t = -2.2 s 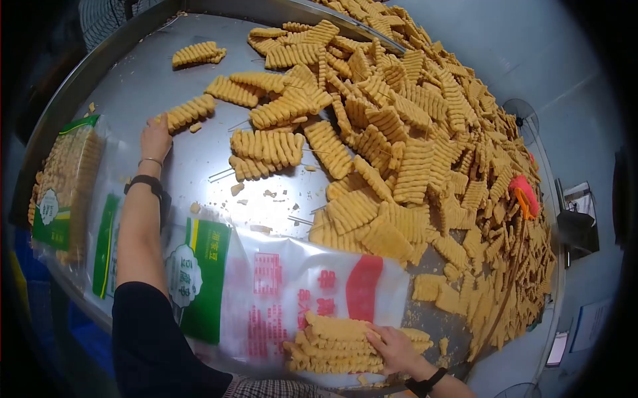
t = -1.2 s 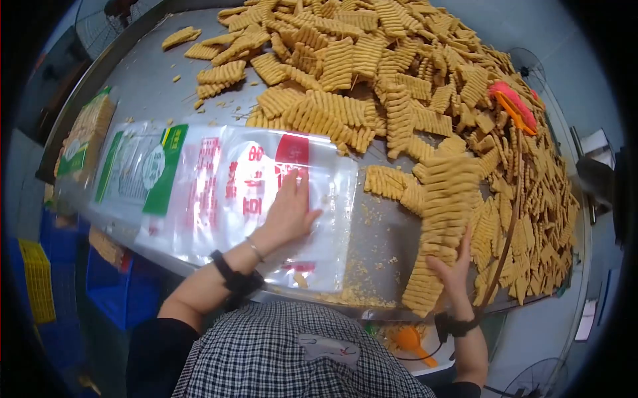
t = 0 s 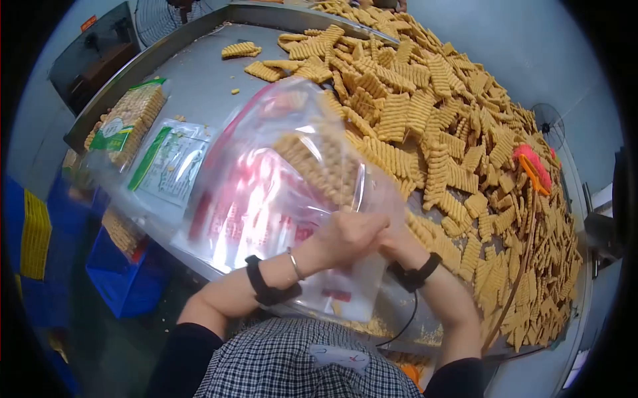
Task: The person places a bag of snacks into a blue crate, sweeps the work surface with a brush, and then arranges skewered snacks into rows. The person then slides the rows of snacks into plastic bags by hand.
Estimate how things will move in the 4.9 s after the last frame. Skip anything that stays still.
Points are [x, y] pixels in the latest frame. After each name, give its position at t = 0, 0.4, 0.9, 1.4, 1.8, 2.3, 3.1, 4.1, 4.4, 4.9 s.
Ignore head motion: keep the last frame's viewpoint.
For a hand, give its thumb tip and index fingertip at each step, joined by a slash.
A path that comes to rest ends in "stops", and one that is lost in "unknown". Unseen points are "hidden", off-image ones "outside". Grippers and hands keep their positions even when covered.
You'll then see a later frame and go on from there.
clear plastic bag with red print: [279, 179] [350, 145] [264, 155] [183, 208] [187, 208] [179, 196] [199, 184] stops
stack of skewered tofu snacks: [334, 179] [360, 212] [251, 136] [174, 177] [177, 185] [198, 186] stops
handful of tofu skewers: [297, 75] [297, 75] [297, 75] [297, 75] [297, 75] [297, 75] [297, 75] [304, 97] [402, 143] hidden
left hand: [378, 229]/[383, 211] [299, 208]/[299, 201] [298, 260]/[301, 256] [224, 264]/[224, 259] [167, 212]/[159, 214] [129, 174]/[119, 176] [263, 81]/[272, 70] [283, 75]/[286, 82] [317, 102]/[330, 100] [289, 89]/[292, 75]
right hand: [355, 195]/[355, 166] [375, 188]/[358, 186] [254, 153]/[269, 104] [168, 184]/[160, 154] [164, 189]/[167, 157] [285, 203]/[272, 189] [345, 102]/[339, 92] [318, 95]/[328, 78] [434, 153]/[449, 128] [353, 110]/[358, 101]

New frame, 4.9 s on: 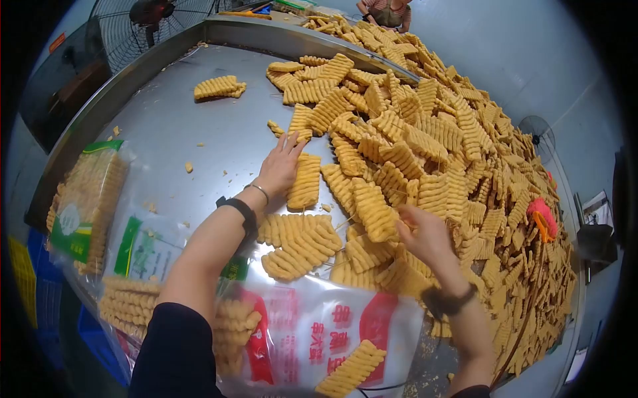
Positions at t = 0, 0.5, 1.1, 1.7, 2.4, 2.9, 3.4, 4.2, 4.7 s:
ridged tofu skewer: [351, 368] [351, 368] [351, 368] [351, 368] [395, 351] [434, 382] outside [384, 394] [393, 384]
ridged tofu skewer: hidden hidden hidden hidden [480, 299] [462, 268] [497, 278] [324, 363] [321, 374]
left hand: [293, 164]/[297, 140] [294, 152]/[281, 138] [395, 183]/[394, 168] outside [401, 379]/[401, 348] [446, 279]/[458, 262] [485, 301]/[481, 287] [377, 369]/[387, 358] [374, 391]/[375, 387]
right hand: [398, 226]/[402, 209] [368, 213]/[376, 178] [526, 283]/[537, 263] [445, 290]/[453, 271] [521, 348]/[526, 346] outside/[446, 389] outside outside/[413, 393] [430, 304]/[430, 291]

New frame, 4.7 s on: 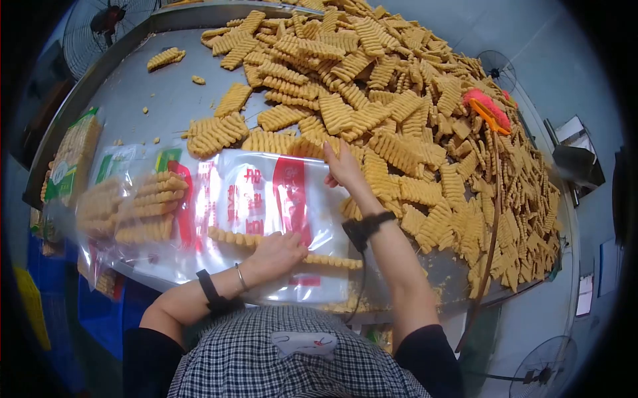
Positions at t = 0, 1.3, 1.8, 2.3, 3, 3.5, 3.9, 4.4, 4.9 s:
stack of skewered tofu snacks: [284, 249] [310, 267] [302, 258] [299, 256] [299, 260] [276, 232] [285, 243] [279, 246] [276, 249]
left hand: [296, 257]/[298, 255] [322, 277]/[325, 270] [314, 270]/[315, 266] [304, 270]/[317, 246] [312, 275]/[325, 264] [293, 247]/[301, 232] [299, 262]/[309, 233] [295, 254]/[305, 240] [298, 263]/[308, 248]
right hand: [325, 147]/[334, 147] [315, 204]/[313, 196] [400, 173]/[399, 167] [381, 225]/[388, 234] [312, 171]/[313, 164] [389, 143]/[388, 128] [318, 158]/[326, 148] [313, 169]/[314, 171] [287, 155]/[292, 133]

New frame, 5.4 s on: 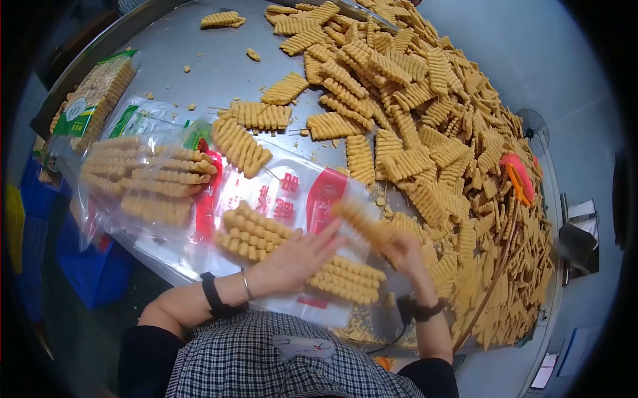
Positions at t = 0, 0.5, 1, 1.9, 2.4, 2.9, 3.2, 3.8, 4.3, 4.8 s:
clear plastic bag with red print: [150, 182] [150, 182] [150, 182] [150, 182] [113, 212] [122, 212] [193, 207] [296, 186] [287, 193] [278, 202]
stack of skewered tofu snacks: [150, 177] [150, 177] [150, 177] [150, 177] [142, 224] [95, 190] [154, 244] [272, 209] [250, 183] [233, 203]
stack of skewered tofu snacks: [299, 256] [290, 260] [294, 265] [332, 207] [217, 280] [196, 275] [200, 220] [319, 176] [315, 178] [311, 185]
ridged tofu skewer: [240, 146] [233, 145] [287, 214] hidden hidden hidden hidden hidden hidden hidden
left hand: [312, 271]/[337, 239] [308, 278]/[326, 261] [308, 288]/[335, 266] [179, 200]/[160, 163] [67, 170]/[85, 175] [150, 230]/[139, 221] [290, 338]/[293, 326] [339, 355]/[341, 350] [327, 330]/[331, 325] [372, 365]/[382, 361]
right hand: [385, 245]/[386, 223] [250, 151]/[261, 133] [310, 224]/[319, 210] [334, 271]/[373, 216] [294, 339]/[248, 249] [216, 302]/[202, 227] [223, 256]/[216, 211] [322, 336]/[318, 301] [261, 226]/[277, 178] [266, 246]/[282, 190]

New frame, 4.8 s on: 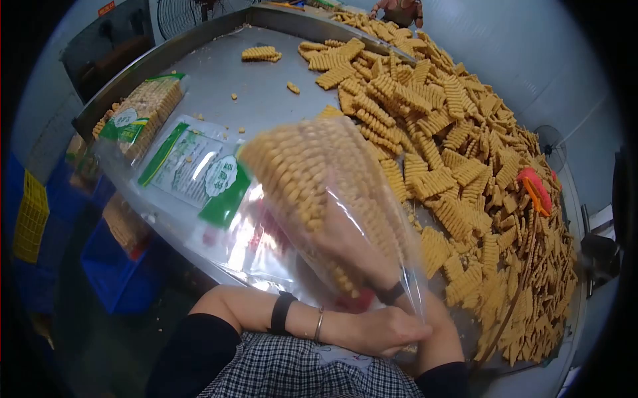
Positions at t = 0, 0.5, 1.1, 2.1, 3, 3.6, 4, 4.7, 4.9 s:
clear plastic bag with red print: [329, 204] [330, 229] [342, 233] [249, 109] [238, 108] stops
stack of skewered tofu snacks: [291, 204] [297, 239] [323, 243] [214, 109] [231, 96] stops
stack of skewered tofu snacks: [354, 194] [351, 212] [355, 214] [275, 105] [250, 112] stops
ridged tofu skewer: hidden hidden hidden hidden hidden [438, 215] [442, 322] [444, 311] [441, 316]
left hand: [411, 342]/[420, 336] [308, 164]/[281, 157] [285, 175]/[271, 169] [196, 151]/[195, 113] [340, 90]/[338, 78] [375, 97]/[373, 101] [334, 109]/[333, 113] [439, 165]/[436, 161] [325, 128]/[320, 123]
right hand: [313, 247]/[329, 199] [299, 241]/[307, 215] [429, 273]/[438, 260] [280, 160]/[281, 141] [372, 133]/[386, 114] [450, 236]/[458, 218] [449, 327]/[453, 320] [446, 313]/[455, 303] [439, 318]/[458, 313]

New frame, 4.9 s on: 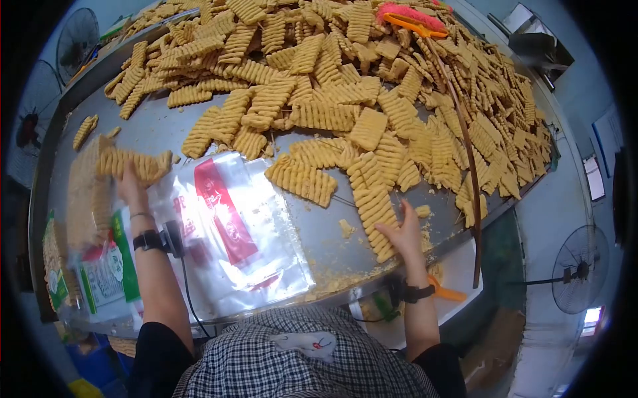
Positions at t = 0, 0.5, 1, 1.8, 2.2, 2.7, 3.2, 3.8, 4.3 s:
stack of skewered tofu snacks: hidden hidden [227, 250] [243, 236] [258, 270] [266, 265] [273, 261] [268, 256] [258, 234]
ridged tofu skewer: [135, 164] [224, 148] [186, 241] [202, 247] hidden hidden hidden hidden hidden
ridged tofu skewer: [379, 221] [370, 247] [281, 259] [285, 224] hidden hidden hidden hidden hidden
left hand: [134, 155]/[132, 152] [208, 144]/[210, 130] [235, 240]/[243, 220] [249, 244]/[247, 236] [273, 275]/[277, 247] [276, 279]/[274, 264] [280, 268]/[287, 260] [284, 264]/[290, 240] [262, 249]/[265, 223]
right hand: [377, 225]/[399, 202] [369, 250]/[381, 237] [303, 261]/[295, 246] [400, 182]/[405, 155] [307, 252]/[315, 246] [361, 119]/[380, 126] [361, 177]/[345, 166] [333, 234]/[328, 224] [425, 158]/[429, 139]

